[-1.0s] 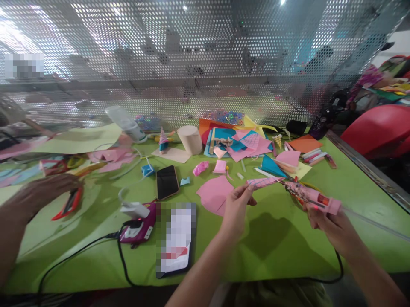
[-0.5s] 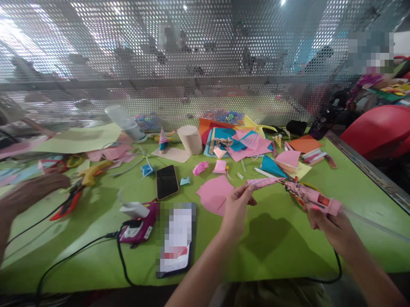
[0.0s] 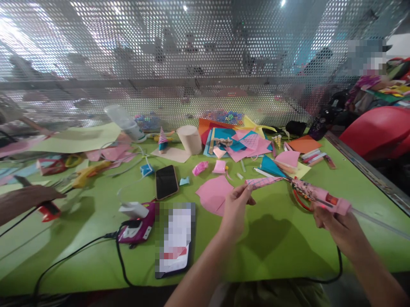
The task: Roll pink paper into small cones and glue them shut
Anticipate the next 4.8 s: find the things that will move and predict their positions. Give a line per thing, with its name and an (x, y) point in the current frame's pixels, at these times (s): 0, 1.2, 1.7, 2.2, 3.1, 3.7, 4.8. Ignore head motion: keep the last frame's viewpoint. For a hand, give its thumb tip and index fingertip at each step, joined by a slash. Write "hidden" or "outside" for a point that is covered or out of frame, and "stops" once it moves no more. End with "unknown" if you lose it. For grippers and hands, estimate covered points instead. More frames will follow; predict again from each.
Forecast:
pink patterned paper cone: (259, 182) (259, 182) (261, 182) (268, 185) (272, 190) stops
pink hot glue gun: (324, 200) (350, 196) (354, 200) (358, 204) (353, 197) stops
left hand: (255, 184)/(255, 189) (253, 183)/(254, 187) (255, 185)/(255, 188) (261, 188)/(260, 191) (266, 193)/(267, 200) (266, 194)/(267, 200) (264, 190)/(263, 196)
right hand: (314, 208)/(320, 224) (344, 199)/(333, 207) unknown

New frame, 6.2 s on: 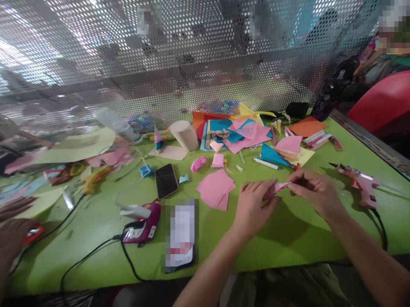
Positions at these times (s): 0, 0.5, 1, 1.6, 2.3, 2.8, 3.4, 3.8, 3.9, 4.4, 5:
pink patterned paper cone: (278, 187) (275, 188) (275, 190) (275, 191) (270, 195) (269, 196) (267, 199) (269, 196) stops
left hand: (279, 198)/(278, 182) (273, 195)/(277, 183) (275, 195)/(282, 183) (274, 194)/(281, 185) (276, 197)/(273, 190) (274, 201)/(273, 183) (272, 205)/(273, 184) (271, 201)/(272, 183) (271, 202)/(272, 185) (271, 202)/(275, 194) (270, 201)/(276, 195)
right hand: (287, 184)/(288, 185) (284, 186)/(283, 183) (285, 184)/(285, 184) (284, 188)/(283, 182) (280, 192)/(280, 191) (279, 195)/(276, 192) (278, 197)/(273, 197) (284, 193)/(282, 187) (283, 192)/(283, 189) (282, 193)/(280, 190) (286, 189)/(287, 185)

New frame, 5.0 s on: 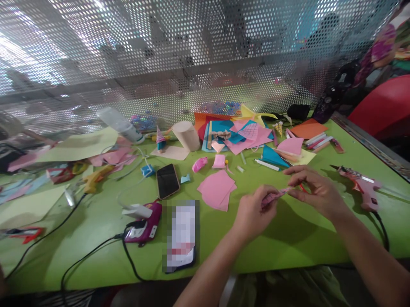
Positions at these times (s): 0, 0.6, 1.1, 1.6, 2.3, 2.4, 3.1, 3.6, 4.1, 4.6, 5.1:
pink patterned paper cone: (272, 198) (271, 198) (271, 198) (266, 191) (272, 186) (273, 187) (271, 197) (270, 198) (270, 193) stops
left hand: (272, 202)/(278, 196) (275, 204)/(275, 195) (273, 203)/(274, 195) (273, 191)/(266, 190) (278, 193)/(265, 188) (279, 196)/(266, 188) (276, 190)/(267, 191) (276, 191)/(267, 191) (276, 190)/(266, 188) (272, 194)/(269, 190) (271, 196)/(271, 192)
right hand: (288, 190)/(289, 186) (285, 194)/(284, 190) (289, 188)/(287, 180) (297, 174)/(291, 174) (275, 191)/(273, 182) (274, 191)/(272, 183) (274, 195)/(274, 191) (273, 196)/(273, 192) (275, 192)/(275, 187) stops

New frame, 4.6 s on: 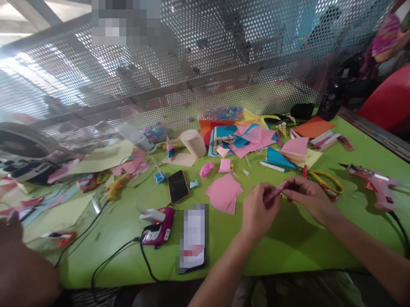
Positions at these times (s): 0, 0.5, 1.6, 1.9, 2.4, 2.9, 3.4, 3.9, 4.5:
pink patterned paper cone: (275, 194) (275, 194) (276, 194) (276, 194) (276, 194) (277, 194) (277, 195) (274, 196) (266, 191)
left hand: (277, 196)/(274, 192) (277, 198)/(276, 193) (279, 197)/(276, 194) (280, 197)/(276, 195) (281, 197)/(276, 195) (283, 198)/(276, 194) (284, 199)/(277, 196) (281, 204)/(275, 189) (279, 199)/(263, 177)
right hand: (281, 191)/(281, 189) (281, 191)/(281, 190) (281, 192)/(280, 190) (281, 192)/(280, 190) (280, 194)/(281, 190) (280, 194)/(281, 191) (280, 193)/(280, 189) (287, 184)/(288, 182) (280, 196)/(275, 187)

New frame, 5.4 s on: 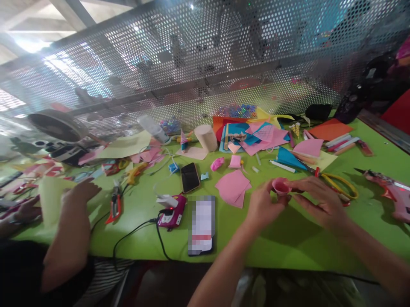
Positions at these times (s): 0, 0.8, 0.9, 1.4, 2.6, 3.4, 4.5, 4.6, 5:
pink patterned paper cone: (281, 187) (283, 185) (281, 183) (288, 186) (292, 188) (282, 178) (280, 178) (287, 181) (297, 183)
left hand: (287, 197)/(284, 187) (293, 196)/(285, 186) (292, 194)/(283, 183) (286, 191)/(288, 188) (289, 199)/(290, 197) (280, 189)/(279, 186) (277, 188)/(276, 183) (279, 190)/(280, 183) (283, 185)/(291, 187)
right hand: (295, 196)/(287, 188) (310, 186)/(303, 181) (318, 181)/(310, 183) (299, 195)/(295, 179) (290, 196)/(290, 173) (304, 183)/(302, 165) (291, 182)/(289, 175) (287, 187)/(284, 174) (301, 188)/(297, 176)

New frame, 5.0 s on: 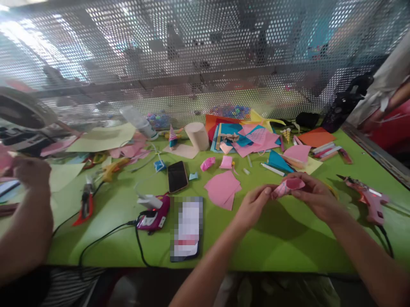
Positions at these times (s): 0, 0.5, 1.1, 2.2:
right hand: (290, 192)/(287, 179) (298, 185)/(293, 171) (289, 186)/(292, 191) (282, 192)/(281, 194)

